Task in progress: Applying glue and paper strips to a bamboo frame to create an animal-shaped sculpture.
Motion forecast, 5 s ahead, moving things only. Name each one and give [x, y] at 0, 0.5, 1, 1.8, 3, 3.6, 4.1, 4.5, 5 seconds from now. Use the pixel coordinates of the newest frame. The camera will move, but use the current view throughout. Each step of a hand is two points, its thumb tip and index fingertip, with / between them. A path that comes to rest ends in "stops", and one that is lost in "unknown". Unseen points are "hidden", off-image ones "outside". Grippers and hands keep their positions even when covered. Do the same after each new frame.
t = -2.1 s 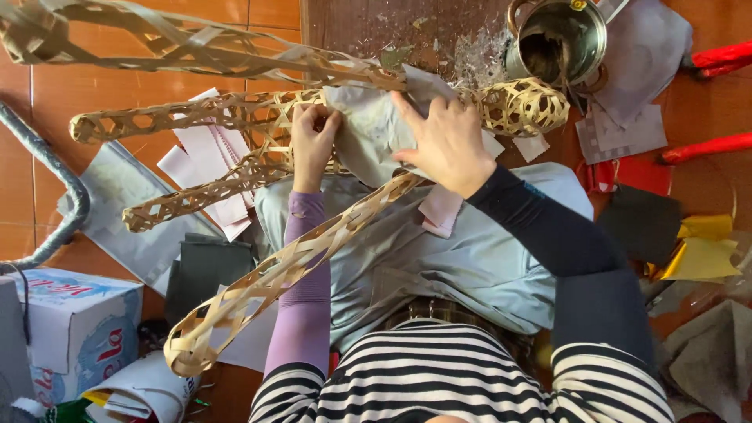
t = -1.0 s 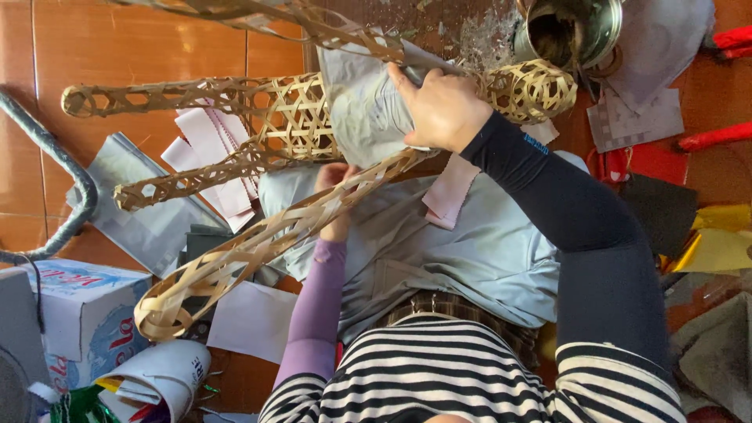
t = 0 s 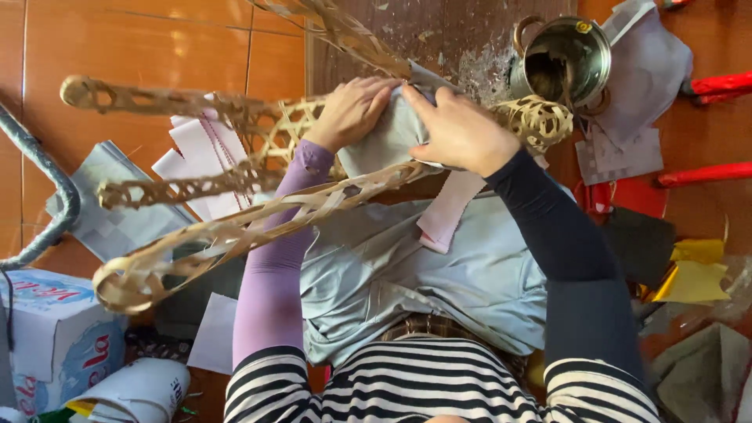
woven bamboo animal frame: [303, 127] [291, 132] [322, 126] [317, 138] [350, 150] [348, 146] [354, 151] [356, 154] [405, 171]
grey paper sheet: [388, 135] [387, 122] [379, 101] [372, 104] [441, 196] [424, 195] [426, 204] [445, 203] [445, 123]
left hand: [386, 92]/[397, 82] [373, 76]/[371, 78] [408, 156]/[386, 107] [409, 178]/[387, 146] [437, 178]/[449, 141] [444, 162]/[443, 144] [451, 167]/[453, 108] [449, 164]/[457, 143] [442, 56]/[459, 35]
right hand: [415, 154]/[408, 84] [415, 141]/[409, 75] [412, 127]/[406, 58] [407, 117]/[402, 53] [474, 146]/[483, 147] [449, 183]/[455, 150] [434, 194]/[442, 143] [500, 112]/[464, 99] [427, 178]/[454, 127]

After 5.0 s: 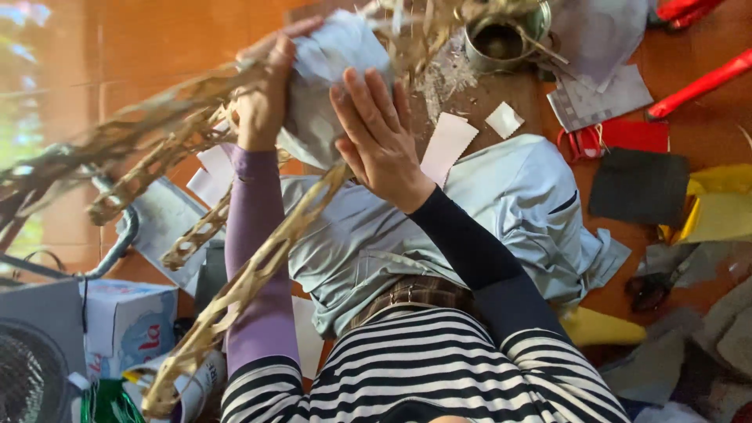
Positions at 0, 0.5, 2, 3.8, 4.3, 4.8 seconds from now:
woven bamboo animal frame: [308, 129] [288, 153] [291, 173] [318, 113] [280, 102] [239, 90]
grey paper sheet: [329, 88] [293, 92] [306, 119] [236, 68] hidden hidden
left hand: [288, 37]/[317, 24] [187, 26]/[244, 3] [219, 71]/[266, 48] [151, 51]/[177, 28] unknown
right hand: [341, 138]/[339, 90] [366, 155]/[355, 117] [379, 142]/[374, 122] [312, 127]/[367, 71] [343, 103]/[378, 32] [391, 181]/[372, 186]

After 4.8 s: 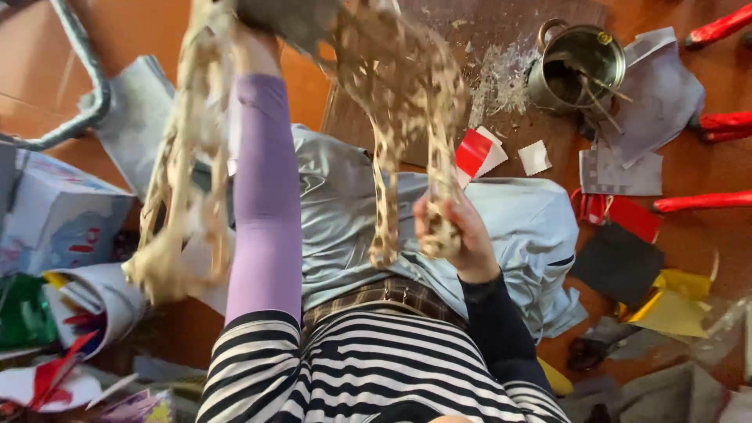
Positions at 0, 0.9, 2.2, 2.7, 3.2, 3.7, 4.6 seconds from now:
woven bamboo animal frame: [353, 47] outside stops
grey paper sheet: [656, 100] [656, 100] [656, 100] [695, 171] [477, 106] [448, 139] [443, 122]
right hand: [458, 204]/[426, 198] [397, 106]/[393, 94] [630, 183]/[646, 193] [722, 191]/[731, 193] [434, 170]/[438, 146] [576, 154]/[580, 123] [648, 120]/[651, 124]

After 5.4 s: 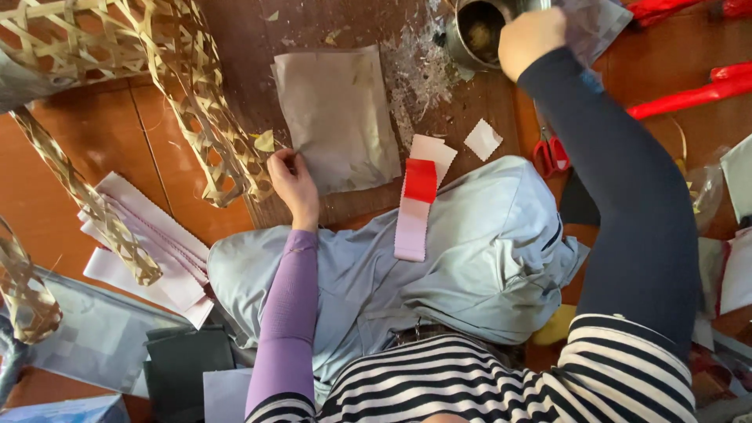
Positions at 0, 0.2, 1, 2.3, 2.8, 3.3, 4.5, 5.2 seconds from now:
grey paper sheet: [337, 120] [339, 122] [323, 124] [323, 120] [316, 122] [323, 121] [388, 99] [380, 188]
wooden glue brush stick: [503, 14] [503, 18] [443, 130] [382, 167] [334, 100] [410, 100] hidden hidden
left hand: [298, 156]/[293, 154] [299, 156]/[294, 154] [309, 170]/[295, 158] [309, 171]/[317, 164] [310, 173]/[318, 169] [311, 177]/[318, 171] [347, 173]/[332, 155] [363, 198]/[333, 145]
right hand: [519, 40]/[526, 37] [516, 26]/[523, 17] [485, 171]/[476, 150] [400, 213]/[393, 188] [354, 136]/[357, 139] [435, 145]/[430, 123] [442, 62]/[435, 54] [464, 182]/[457, 176]

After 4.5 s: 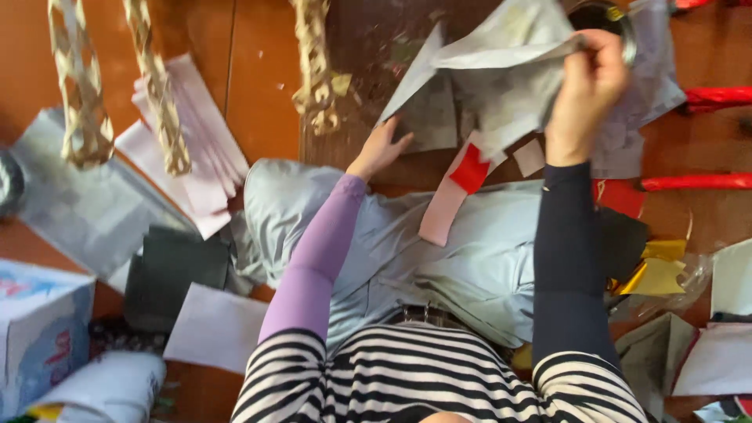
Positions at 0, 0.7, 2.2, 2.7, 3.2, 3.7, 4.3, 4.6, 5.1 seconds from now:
woven bamboo animal frame: [311, 53] [311, 53] [311, 53] [311, 53] [311, 53] [311, 53] [295, 42] [267, 21] [268, 7]
grey paper sheet: outside outside outside outside outside outside [176, 7] [183, 25] [196, 23]
grey paper sheet: [511, 68] [504, 128] hidden [537, 117] [679, 114] [641, 168] [510, 145] [459, 191] [423, 185]
grey checker-patterned paper sheet: [414, 80] hidden hidden hidden [498, 166] [418, 120] [442, 99] stops
left hand: [411, 137]/[401, 116] [431, 158]/[421, 102] [414, 138]/[410, 114] [440, 143]/[440, 100] [449, 147]/[454, 133] [370, 130]/[356, 120] [281, 42]/[302, 48] [364, 128]/[355, 103] [377, 182]/[378, 164]
right hand: [580, 50]/[579, 40] [591, 141]/[589, 133] unknown

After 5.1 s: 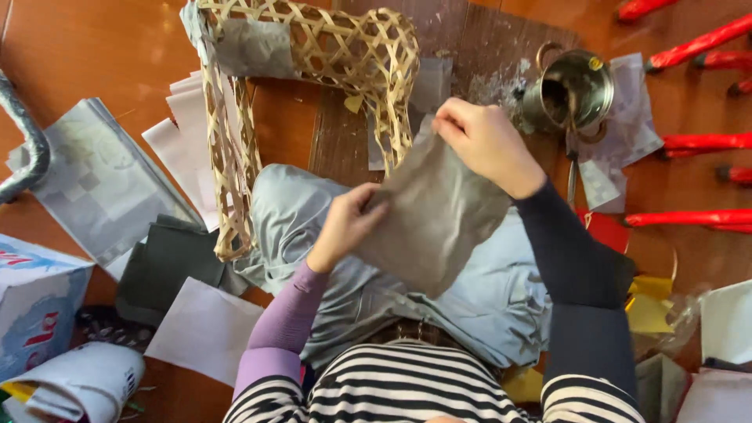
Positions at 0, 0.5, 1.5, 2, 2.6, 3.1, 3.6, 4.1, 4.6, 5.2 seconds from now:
woven bamboo animal frame: [302, 41] [302, 41] [295, 42] [287, 47] [306, 53] [305, 42] [302, 35] [305, 25] [298, 32] [296, 47]
grey paper sheet: [432, 211] [398, 135] [393, 118] [400, 103] [401, 117] [403, 127] [403, 121] [404, 118] [393, 121] [390, 125]
wooden glue brush stick: [571, 120] [571, 120] [571, 120] [571, 120] [571, 120] [571, 120] [571, 120] [592, 101] [548, 134] [430, 170]
left hand: [387, 205]/[389, 189] [363, 103]/[361, 116] [367, 94]/[362, 98] [400, 109]/[381, 86] [411, 119]/[386, 88] [409, 123]/[390, 92] [407, 124]/[407, 112] [401, 122]/[406, 119] [389, 123]/[402, 120] [387, 131]/[403, 122]
right hand: [433, 126]/[436, 123] [414, 35]/[421, 39] [385, 87]/[429, 57] [414, 96]/[411, 96] [436, 154]/[412, 152] [417, 164]/[412, 159] [492, 106]/[498, 103] [585, 129]/[597, 113] [564, 181]/[565, 179] [457, 227]/[454, 203]

